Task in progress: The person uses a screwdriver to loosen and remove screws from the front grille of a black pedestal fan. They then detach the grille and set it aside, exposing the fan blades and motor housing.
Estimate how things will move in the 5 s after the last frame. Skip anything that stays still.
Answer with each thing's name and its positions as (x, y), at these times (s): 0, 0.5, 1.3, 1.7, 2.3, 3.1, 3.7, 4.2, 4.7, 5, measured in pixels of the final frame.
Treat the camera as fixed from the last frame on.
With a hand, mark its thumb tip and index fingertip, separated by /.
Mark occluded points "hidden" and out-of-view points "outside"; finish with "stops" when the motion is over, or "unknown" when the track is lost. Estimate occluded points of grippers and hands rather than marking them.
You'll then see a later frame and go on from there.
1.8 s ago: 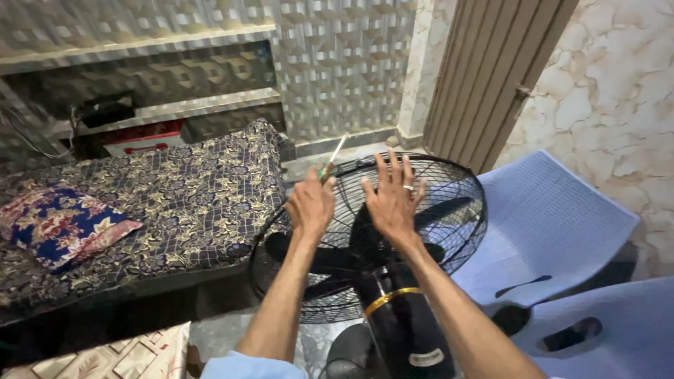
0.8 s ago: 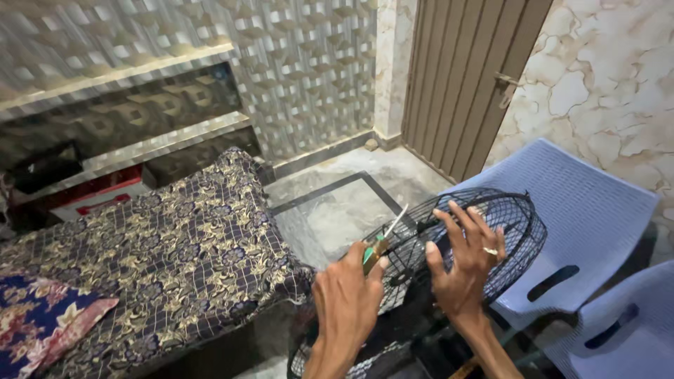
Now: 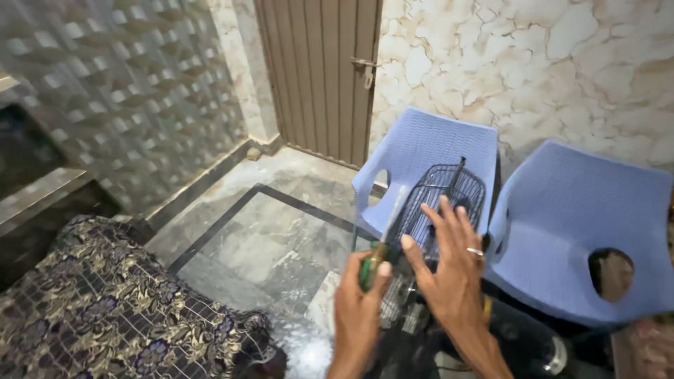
green-handled screwdriver: (382, 242) (382, 242) (374, 239) (373, 241) (387, 260) (422, 313) (445, 349) (412, 251) (448, 246) (461, 247)
black pedestal fan: (432, 279) (421, 280) (432, 297) (426, 279) (424, 271) (421, 267) (413, 299) (419, 318) (401, 309) (406, 306)
left hand: (387, 264)/(380, 258) (385, 261)/(386, 264) (380, 264)/(386, 267) (376, 263)/(388, 261) (383, 286)/(399, 285) (427, 348)/(428, 332) (453, 378)/(446, 367) (406, 277)/(404, 267) (423, 267)/(427, 221) (430, 266)/(432, 231)
right hand: (407, 240)/(428, 208) (392, 247)/(427, 219) (389, 255)/(426, 220) (388, 255)/(427, 215) (390, 251)/(434, 218) (416, 292)/(446, 239) (449, 346)/(461, 272) (419, 290)/(470, 248) (430, 294)/(463, 246) (436, 280)/(466, 237)

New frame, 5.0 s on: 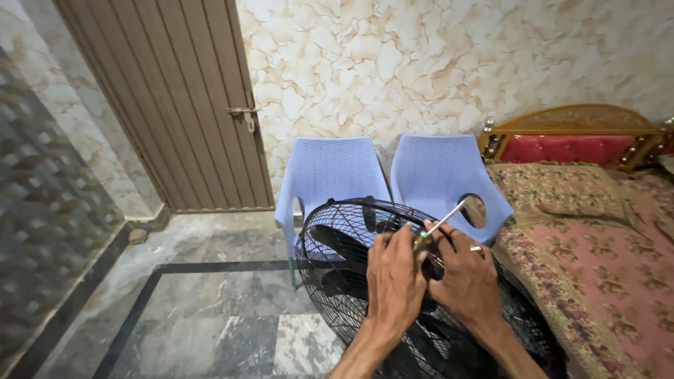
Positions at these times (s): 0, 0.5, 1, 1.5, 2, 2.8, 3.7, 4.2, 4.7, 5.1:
green-handled screwdriver: (434, 228) (446, 208) (449, 210) (459, 212) (461, 217) (458, 215) (442, 258) (458, 246) (459, 237) (461, 238)
black pedestal fan: (416, 295) (426, 297) (428, 303) (429, 309) (432, 310) (437, 303) (435, 297) (440, 298) stops
left hand: (418, 253)/(408, 227) (441, 227)/(431, 223) (442, 230)/(434, 226) (453, 236)/(446, 231) (454, 238)/(449, 229) (452, 238)/(448, 227) (445, 279)/(430, 253) (458, 273)/(443, 241) (462, 267)/(446, 234) (460, 263)/(448, 235)
right hand: (425, 263)/(430, 220) (421, 270)/(437, 227) (427, 271)/(437, 232) (445, 274)/(449, 235) (446, 281)/(452, 237) (447, 277)/(455, 237) (444, 276)/(484, 229) (453, 270)/(480, 235) (459, 264)/(479, 233) (453, 270)/(484, 234)

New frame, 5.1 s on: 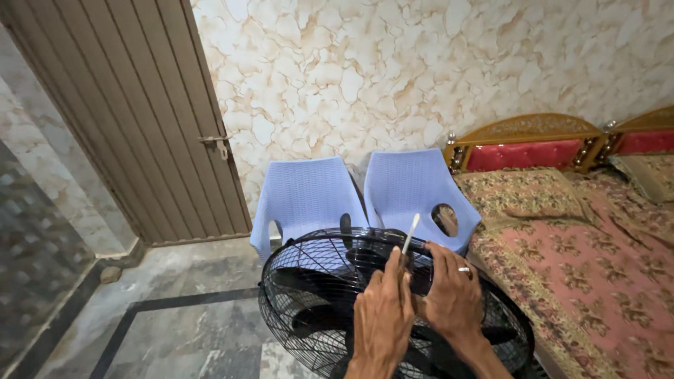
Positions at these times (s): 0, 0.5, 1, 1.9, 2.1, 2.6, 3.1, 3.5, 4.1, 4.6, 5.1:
green-handled screwdriver: (405, 251) (337, 246) (325, 238) (361, 246) (368, 251) (369, 252) (299, 265) (290, 280) (294, 280) (289, 275) (263, 269)
black pedestal fan: (392, 311) (394, 309) (392, 310) (395, 311) (394, 314) (393, 311) (389, 309) (392, 304) (396, 298) stops
left hand: (406, 275)/(394, 248) (340, 269)/(332, 261) (331, 254)/(322, 252) (357, 262)/(346, 255) (365, 267)/(353, 264) (362, 272)/(350, 263) (311, 281)/(307, 285) (296, 289)/(290, 288) (300, 290)/(296, 290) (294, 288)/(294, 292) (272, 283)/(274, 284)
right hand: (403, 281)/(430, 244) (394, 292)/(433, 245) (396, 294)/(433, 243) (415, 293)/(445, 241) (424, 291)/(444, 234) (371, 272)/(376, 238) (318, 292)/(331, 238) (307, 297)/(320, 250) (305, 296)/(312, 251) (302, 297)/(318, 248) (303, 297)/(319, 246)

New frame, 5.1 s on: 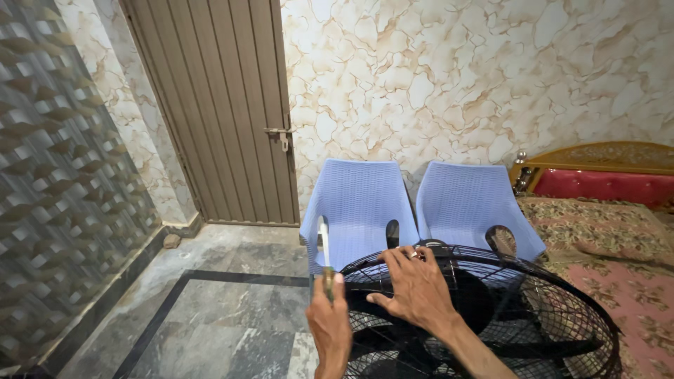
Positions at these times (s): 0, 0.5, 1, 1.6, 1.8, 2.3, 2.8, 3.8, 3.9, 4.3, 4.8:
green-handled screwdriver: (327, 265) (337, 268) (357, 277) (358, 276) (338, 266) (352, 276) (344, 269) (353, 265) (347, 266) (354, 269) (358, 274)
left hand: (335, 280)/(335, 282) (344, 279)/(338, 278) (364, 290)/(355, 293) (363, 287)/(355, 292) (345, 280)/(341, 283) (358, 286)/(351, 290) (349, 277)/(345, 285) (359, 276)/(346, 266) (354, 278)/(341, 269) (357, 284)/(349, 277) (362, 284)/(355, 275)

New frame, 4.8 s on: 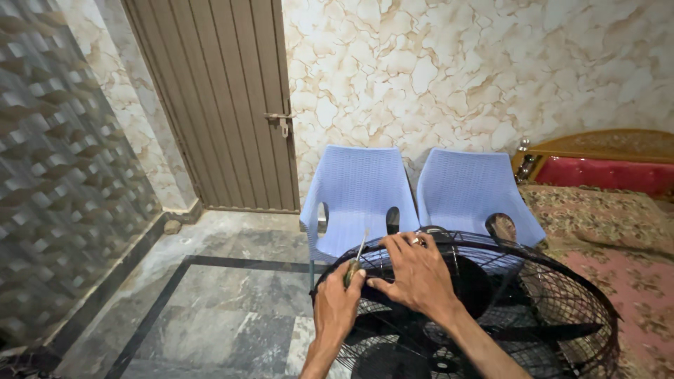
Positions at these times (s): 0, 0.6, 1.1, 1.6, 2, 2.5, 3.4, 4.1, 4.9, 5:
green-handled screwdriver: (357, 259) (328, 248) (366, 243) (366, 248) (363, 244) (375, 240) (419, 255) (402, 225) (466, 261) (464, 250)
black pedestal fan: (461, 312) (461, 314) (455, 313) (450, 315) (453, 317) (454, 317) (454, 321) (440, 307) (446, 307) (447, 306)
left hand: (361, 269)/(354, 260) (335, 262)/(328, 257) (369, 261)/(360, 244) (372, 262)/(360, 244) (368, 258)/(359, 240) (379, 256)/(371, 242) (429, 264)/(409, 234) (404, 237)/(389, 217) (463, 278)/(459, 253) (459, 273)/(455, 248)
right hand: (370, 284)/(385, 244) (367, 285)/(384, 240) (376, 282)/(382, 243) (459, 260)/(488, 224) (460, 273)/(483, 245) (457, 270)/(482, 245) (476, 295)/(520, 262) (454, 288)/(496, 256) stops

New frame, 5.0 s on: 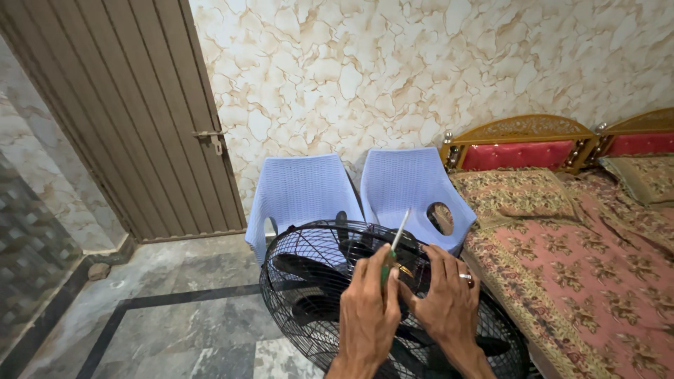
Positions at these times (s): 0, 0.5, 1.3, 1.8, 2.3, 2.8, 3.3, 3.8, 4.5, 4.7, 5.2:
green-handled screwdriver: (393, 248) (397, 251) (399, 254) (400, 257) (399, 257) (398, 259) (396, 258) (396, 259) (394, 265) (394, 264) (394, 259)

